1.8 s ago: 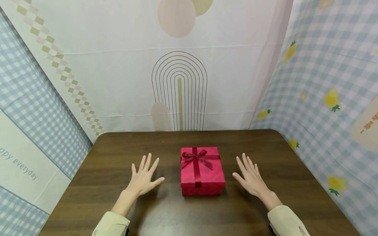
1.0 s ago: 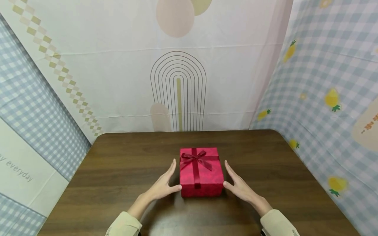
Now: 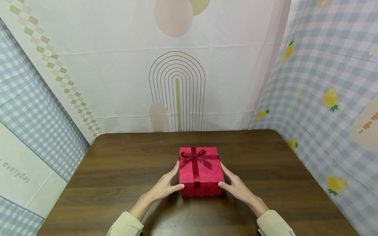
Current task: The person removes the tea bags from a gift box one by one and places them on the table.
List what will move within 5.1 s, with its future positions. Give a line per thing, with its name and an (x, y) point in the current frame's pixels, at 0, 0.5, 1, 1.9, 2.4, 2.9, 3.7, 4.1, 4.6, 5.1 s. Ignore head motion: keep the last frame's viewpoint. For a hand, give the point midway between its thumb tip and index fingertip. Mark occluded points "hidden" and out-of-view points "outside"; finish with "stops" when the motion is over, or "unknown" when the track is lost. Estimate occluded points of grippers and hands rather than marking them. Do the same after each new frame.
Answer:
red gift box lid with ribbon bow: (201, 167) (201, 166) (201, 165) (200, 161) (184, 160) (160, 163) (136, 170) (136, 178) (139, 183) (139, 184)
right hand: (220, 172) (220, 171) (221, 171) (220, 167) (204, 165) (182, 167) (157, 175) (156, 184) (159, 189) (157, 186)

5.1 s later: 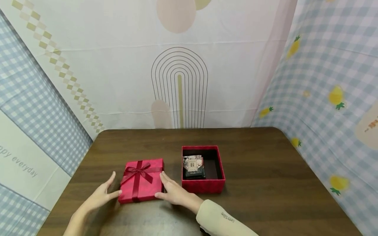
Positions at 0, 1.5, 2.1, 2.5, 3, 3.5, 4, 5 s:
tea bag with beige label: (193, 167) (193, 167) (192, 165) (191, 164) (194, 160) (209, 150) (227, 145) (232, 158)
left hand: (121, 181) (187, 166) unknown
right hand: (159, 183) (198, 161) (197, 160) (194, 162) (199, 159) (216, 150) (236, 145) (238, 157)

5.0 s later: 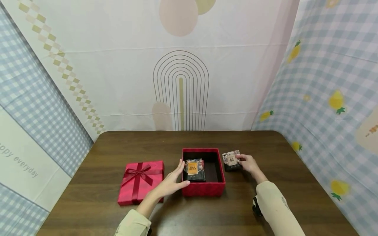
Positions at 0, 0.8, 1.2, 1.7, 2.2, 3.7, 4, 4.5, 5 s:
right hand: (239, 160) (239, 162) (238, 159) (237, 149) (221, 147) (199, 163) (198, 166) (196, 165) (193, 168)

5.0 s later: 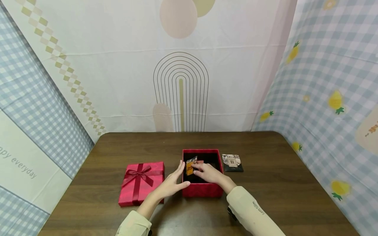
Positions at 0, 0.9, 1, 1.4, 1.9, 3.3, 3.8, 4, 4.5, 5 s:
tea bag with orange label: (191, 168) (205, 154) (210, 153) (224, 150) (239, 151) (253, 162) stops
right hand: (194, 168) (211, 154) (215, 152) (230, 150) (246, 151) (259, 160) (262, 162) (261, 160) (249, 151) (224, 150)

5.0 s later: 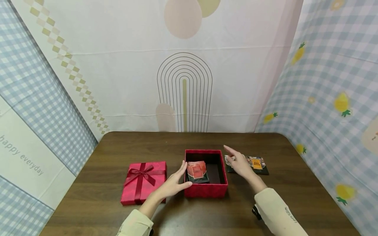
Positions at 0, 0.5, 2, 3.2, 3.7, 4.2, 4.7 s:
red and black tea bag: (198, 172) (198, 172) (196, 172) (195, 173) (195, 170) (193, 169) (195, 164)
right hand: (226, 151) (208, 156) (201, 170) (202, 171) (198, 168) (196, 169) (199, 164)

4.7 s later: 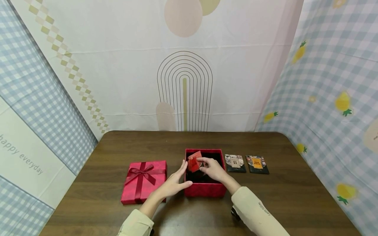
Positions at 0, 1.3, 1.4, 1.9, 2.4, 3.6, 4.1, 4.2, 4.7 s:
red and black tea bag: (196, 164) (219, 156) (222, 156) (237, 154) (255, 157) (282, 166) (279, 165) stops
right hand: (199, 163) (227, 156) (230, 155) (245, 154) (262, 156) (291, 165) (289, 164) (289, 164) (284, 159)

